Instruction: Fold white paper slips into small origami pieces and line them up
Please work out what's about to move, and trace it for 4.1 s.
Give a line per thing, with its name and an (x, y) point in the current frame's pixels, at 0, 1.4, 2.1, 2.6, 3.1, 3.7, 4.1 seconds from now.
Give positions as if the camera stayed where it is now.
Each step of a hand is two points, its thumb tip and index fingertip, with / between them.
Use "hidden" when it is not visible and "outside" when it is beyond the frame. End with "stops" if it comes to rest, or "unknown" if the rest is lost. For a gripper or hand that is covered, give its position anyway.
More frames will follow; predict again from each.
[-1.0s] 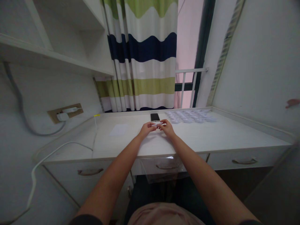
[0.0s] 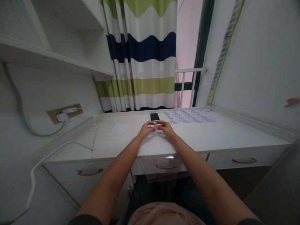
left hand: (157, 128)/(155, 125) (158, 130)/(155, 125) (160, 131)/(157, 131) (159, 129)/(156, 127) stops
right hand: (156, 126)/(155, 123) (156, 126)/(155, 127) (157, 124)/(157, 124) (157, 124)/(157, 125) (156, 127)/(156, 127) stops

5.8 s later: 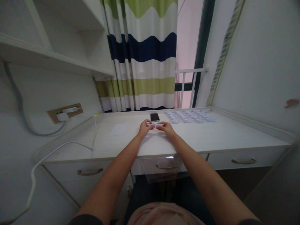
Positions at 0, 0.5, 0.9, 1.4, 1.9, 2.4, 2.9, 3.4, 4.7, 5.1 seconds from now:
left hand: (156, 125)/(151, 124) (156, 127)/(153, 123) (157, 127)/(155, 126) (156, 128)/(156, 128) (155, 126)/(155, 127) (154, 123)/(153, 125) (153, 122)/(152, 124) (155, 125)/(154, 125) (156, 127)/(157, 125) (155, 127)/(157, 124)

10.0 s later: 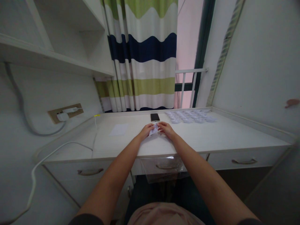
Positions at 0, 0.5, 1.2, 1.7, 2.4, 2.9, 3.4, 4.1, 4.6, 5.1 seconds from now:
white origami paper boat: (154, 129) (157, 123) (158, 124) (157, 127) (155, 122) (166, 115) (198, 106) (211, 109) (210, 112) (210, 112)
left hand: (155, 128)/(155, 127) (154, 124)/(153, 124) (155, 124)/(154, 124) (155, 126)/(153, 121) (151, 121)/(151, 122) (161, 114)/(160, 116) (194, 105)/(192, 106) (206, 108)/(207, 108) (204, 109)/(206, 109) (202, 108)/(204, 109)
right hand: (157, 124)/(157, 125) (161, 120)/(162, 123) (162, 120)/(163, 122) (158, 123)/(158, 122) (161, 120)/(161, 121) (172, 113)/(173, 115) (205, 104)/(205, 104) (216, 109)/(217, 109) (214, 111)/(215, 111) (215, 112)/(214, 112)

